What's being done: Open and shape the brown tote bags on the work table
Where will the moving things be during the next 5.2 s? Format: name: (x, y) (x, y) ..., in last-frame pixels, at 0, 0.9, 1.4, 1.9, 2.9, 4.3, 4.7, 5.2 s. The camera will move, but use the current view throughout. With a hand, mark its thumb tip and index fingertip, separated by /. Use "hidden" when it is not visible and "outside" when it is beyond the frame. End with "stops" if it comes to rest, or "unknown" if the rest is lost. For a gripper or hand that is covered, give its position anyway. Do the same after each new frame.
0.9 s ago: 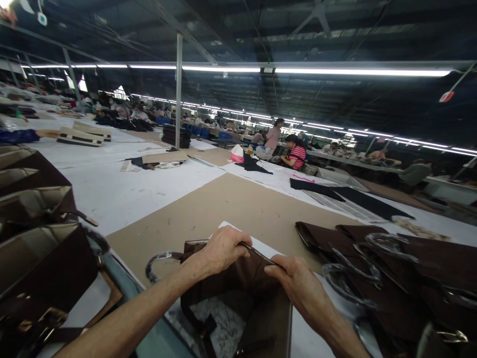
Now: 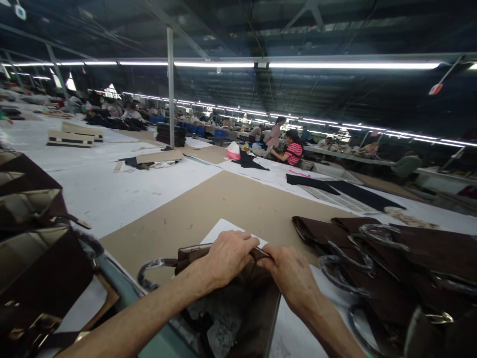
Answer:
brown tote bag: (230, 302) (229, 306) (232, 306) (232, 305) (231, 296) (231, 299) (236, 301) (247, 306)
left hand: (247, 255)/(253, 251) (257, 252)/(257, 255) (254, 253)/(255, 257) (252, 254)/(255, 259) (241, 251)/(246, 247) (243, 248)/(247, 252) (231, 255)/(238, 245) (242, 260)/(245, 262)
right hand: (264, 262)/(262, 263) (269, 270)/(266, 269) (267, 268)/(265, 270) (266, 261)/(268, 275) (261, 252)/(265, 265) (254, 250)/(250, 258) (259, 254)/(257, 264) (266, 261)/(269, 273)

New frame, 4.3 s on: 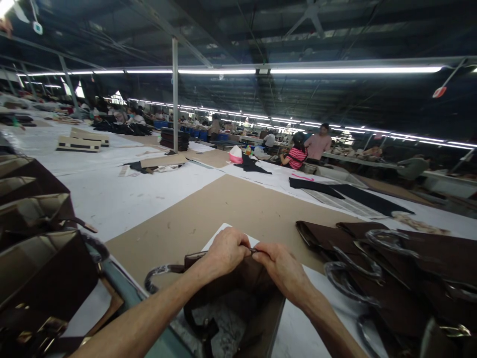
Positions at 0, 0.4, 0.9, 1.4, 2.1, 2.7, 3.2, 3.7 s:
brown tote bag: (236, 305) (241, 307) (252, 313) (253, 313) (248, 323) (243, 314) (240, 310) (243, 313)
left hand: (247, 254)/(251, 257) (236, 260)/(242, 250) (247, 265)/(249, 267) (245, 262)/(249, 267) (209, 273)/(214, 276) (214, 266)/(219, 268) (214, 266)/(220, 271) (218, 269)/(226, 269)
right hand: (258, 255)/(254, 263) (263, 259)/(261, 270) (271, 267)/(274, 279) (261, 263)/(268, 277) (246, 262)/(247, 277) (224, 262)/(230, 274) (224, 262)/(231, 276) (229, 264)/(228, 274)

